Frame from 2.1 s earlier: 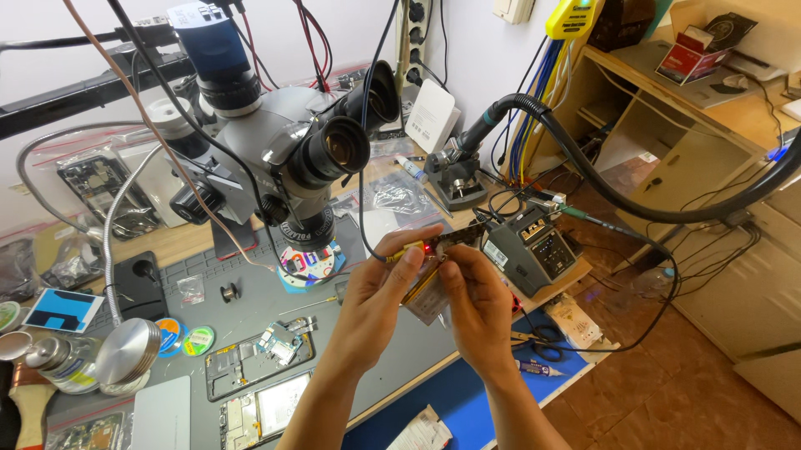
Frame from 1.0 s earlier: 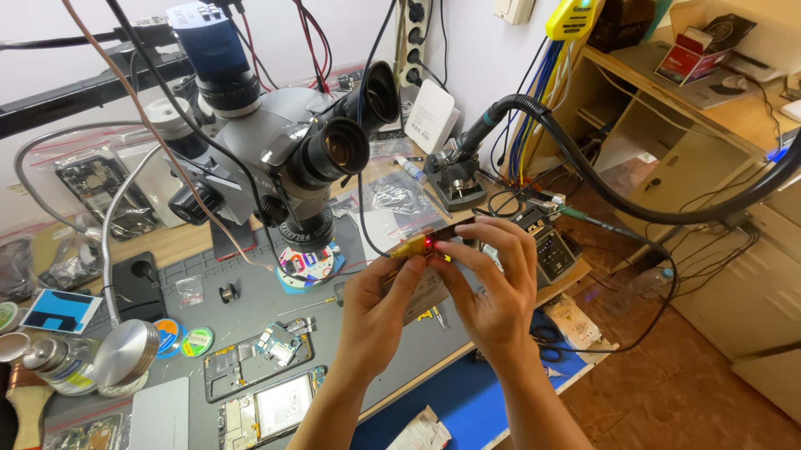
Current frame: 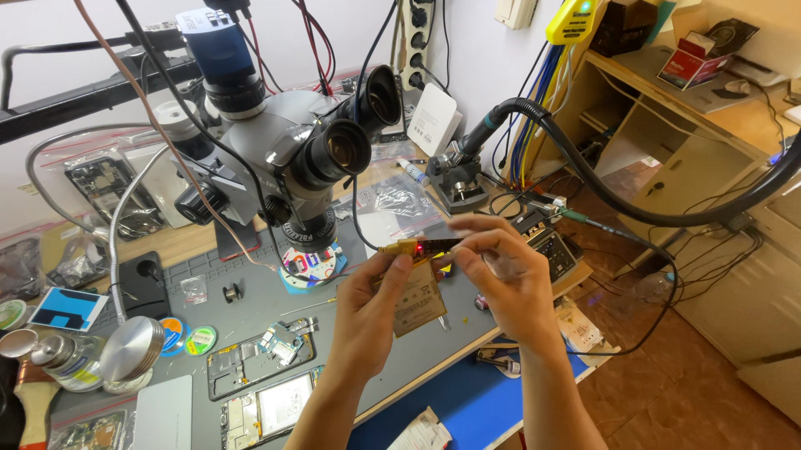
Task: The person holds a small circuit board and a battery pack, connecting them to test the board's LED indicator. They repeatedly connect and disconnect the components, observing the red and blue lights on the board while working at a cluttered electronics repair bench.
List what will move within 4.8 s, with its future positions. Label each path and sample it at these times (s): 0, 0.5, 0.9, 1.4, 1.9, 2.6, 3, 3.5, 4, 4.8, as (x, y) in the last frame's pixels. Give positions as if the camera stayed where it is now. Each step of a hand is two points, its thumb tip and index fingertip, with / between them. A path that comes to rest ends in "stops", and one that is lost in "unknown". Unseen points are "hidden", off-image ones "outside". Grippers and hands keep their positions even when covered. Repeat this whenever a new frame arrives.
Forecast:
small black circuit board with red LED and yellow plug: (434, 246) (430, 254) (429, 255) (428, 256) (423, 258) (421, 252) (417, 251) (420, 251) (417, 252) (426, 247)
left hand: (404, 259)/(426, 251) (431, 276)/(435, 265) (426, 269)/(431, 260) (422, 267)/(427, 263) (417, 267)/(422, 268) (438, 266)/(424, 251) (440, 261)/(425, 246) (417, 258)/(420, 255) (437, 264)/(421, 249) (430, 260)/(417, 247)
right hand: (463, 254)/(461, 254) (460, 260)/(457, 260) (457, 262)/(455, 262) (455, 266)/(454, 267) (466, 261)/(464, 255) (433, 254)/(426, 250) (449, 256)/(441, 249) (485, 284)/(450, 252) (424, 259)/(425, 252) (440, 271)/(416, 252)

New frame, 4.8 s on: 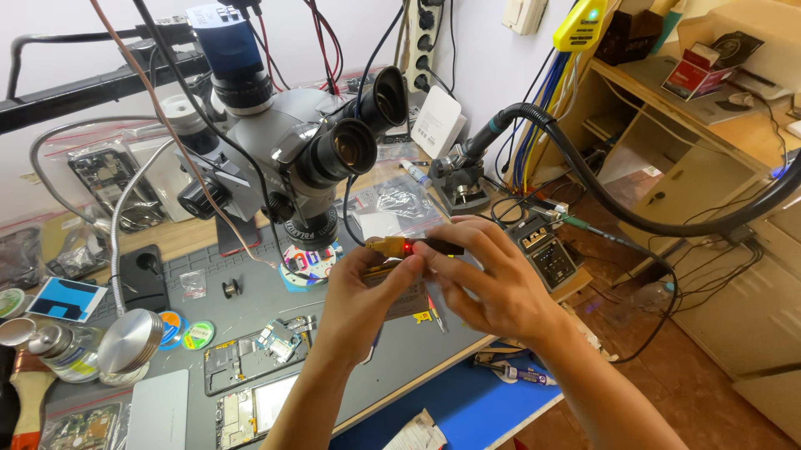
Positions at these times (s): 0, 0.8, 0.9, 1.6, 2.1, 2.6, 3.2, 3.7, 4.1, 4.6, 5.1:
gold phone battery: (403, 292) (402, 289) (401, 290) (385, 271) (392, 281) (395, 316) (281, 333) outside outside outside outside
small black circuit board with red LED and yellow plug: (425, 247) (426, 248) (425, 248) (424, 254) (426, 259) (436, 274) (380, 247) (29, 221) outside outside outside
left hand: (429, 261)/(417, 248) (426, 257)/(418, 249) (430, 257)/(421, 249) (419, 268)/(411, 251) (425, 280)/(421, 262) (412, 318)/(400, 269) (253, 370)/(209, 242) outside outside outside outside
right hand: (439, 272)/(416, 253) (427, 250)/(425, 244) (427, 250)/(425, 244) (423, 249)/(420, 226) (428, 244)/(432, 253) (429, 279)/(430, 283) (369, 253)/(374, 266) (81, 197)/outside outside outside outside

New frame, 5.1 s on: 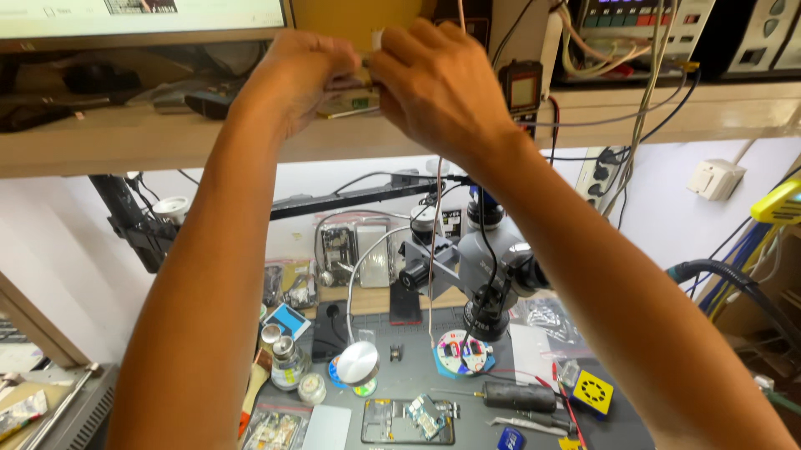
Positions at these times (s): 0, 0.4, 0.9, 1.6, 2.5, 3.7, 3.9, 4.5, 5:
gold phone battery: (348, 82) hidden hidden hidden (321, 81) (568, 363) (569, 368) (561, 381) (562, 378)
small black circuit board with red LED and yellow plug: (367, 69) hidden hidden hidden (340, 94) (602, 420) (615, 418) (612, 411) (610, 397)
left hand: (356, 63)/(363, 64) (350, 91)/(347, 89) (340, 113)/(349, 122) (347, 115)/(351, 115) (337, 98)/(342, 77) (572, 386)/(588, 402) (588, 394)/(612, 405) (589, 384)/(612, 395) (590, 381)/(609, 388)
right hand: (371, 79)/(380, 75) (369, 103)/(360, 100) (376, 123)/(368, 115) (365, 110)/(365, 103) (345, 75)/(360, 79) (617, 412)/(599, 374) (629, 412)/(613, 375) (624, 403)/(602, 357) (612, 388)/(595, 375)

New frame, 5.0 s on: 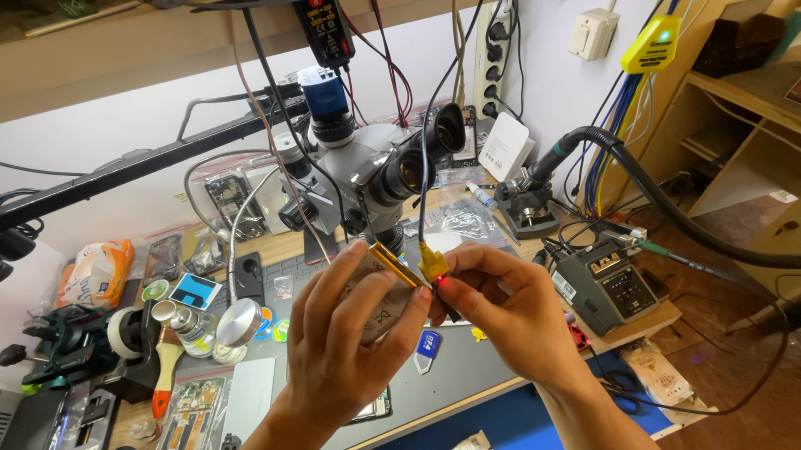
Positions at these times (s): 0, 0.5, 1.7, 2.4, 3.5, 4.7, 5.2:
gold phone battery: (379, 292) (373, 295) (398, 315) (428, 335) (445, 341) (448, 325) (447, 322)
small black circuit board with red LED and yellow plug: (446, 294) (428, 268) (453, 274) (471, 284) (498, 265) (487, 279) (489, 282)
left hand: (413, 287)/(423, 292) (414, 294)/(411, 281) (444, 318)/(380, 259) (449, 302)/(459, 294) (472, 311)/(472, 313) (480, 297)/(475, 303) (480, 294)/(475, 302)
right hand: (444, 285)/(435, 275) (441, 273)/(432, 255) (459, 279)/(448, 264) (483, 289)/(471, 266) (510, 272)/(502, 260) (504, 288)/(498, 279) (503, 289)/(498, 281)

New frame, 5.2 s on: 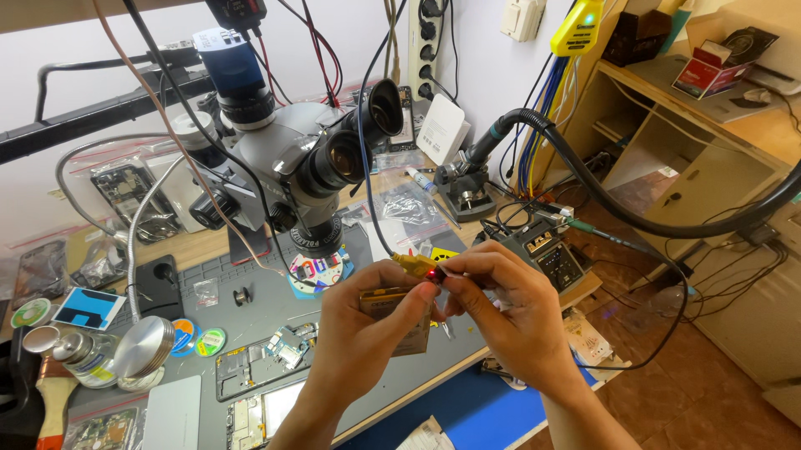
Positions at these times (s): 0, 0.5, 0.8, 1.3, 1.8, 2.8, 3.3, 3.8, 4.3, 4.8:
gold phone battery: (396, 320) (394, 313) (391, 312) (389, 312) (386, 300) (377, 298) (369, 295) (376, 299) (372, 299) (360, 296)
small black circuit board with red LED and yellow plug: (437, 274) (428, 270) (434, 277) (434, 276) (428, 274) (428, 280) (413, 274) (423, 277) (420, 278) (415, 277)
left hand: (428, 287)/(423, 295) (420, 282)/(420, 284) (417, 288)/(416, 290) (420, 290)/(422, 280) (416, 284)/(414, 289) (411, 288)/(409, 284) (403, 285)/(405, 275) (411, 288)/(410, 284) (408, 288)/(411, 278) (396, 286)/(404, 271)
right hand: (452, 279)/(446, 271) (437, 275)/(432, 272) (433, 280)/(429, 272) (437, 279)/(432, 273) (432, 278)/(427, 266) (427, 282)/(426, 281) (417, 286)/(422, 266) (436, 260)/(433, 260) (432, 265)/(431, 266) (442, 275)/(428, 254)

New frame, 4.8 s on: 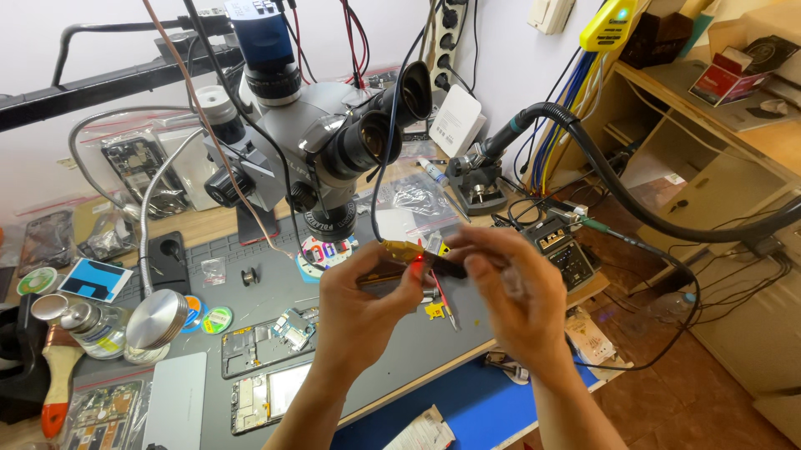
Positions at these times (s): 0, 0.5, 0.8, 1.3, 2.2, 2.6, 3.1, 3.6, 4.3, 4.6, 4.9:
gold phone battery: (380, 280) (390, 279) (392, 287) (390, 276) (399, 292) (431, 300) (433, 263) (432, 286) (410, 294) (399, 233) (375, 226)
small black circuit board with red LED and yellow plug: (438, 264) (437, 258) (444, 266) (434, 256) (445, 265) (464, 261) (464, 255) (470, 254) (480, 274) (489, 280) (447, 298)
left hand: (417, 272)/(426, 258) (426, 273)/(421, 259) (432, 285)/(425, 266) (429, 277)/(424, 261) (443, 287)/(432, 258) (450, 294)/(445, 258) (446, 275)/(437, 243) (443, 276)/(435, 248) (424, 315)/(418, 268) (402, 257)/(354, 194) (367, 240)/(332, 155)
right hand: (467, 263)/(454, 242) (437, 260)/(438, 250) (437, 267)/(441, 268) (438, 262)/(436, 258) (444, 273)/(441, 267) (459, 266)/(458, 265) (462, 269)/(459, 256) (468, 262)/(462, 260) (482, 265)/(475, 269) (507, 263)/(485, 220) (468, 275)/(487, 224)

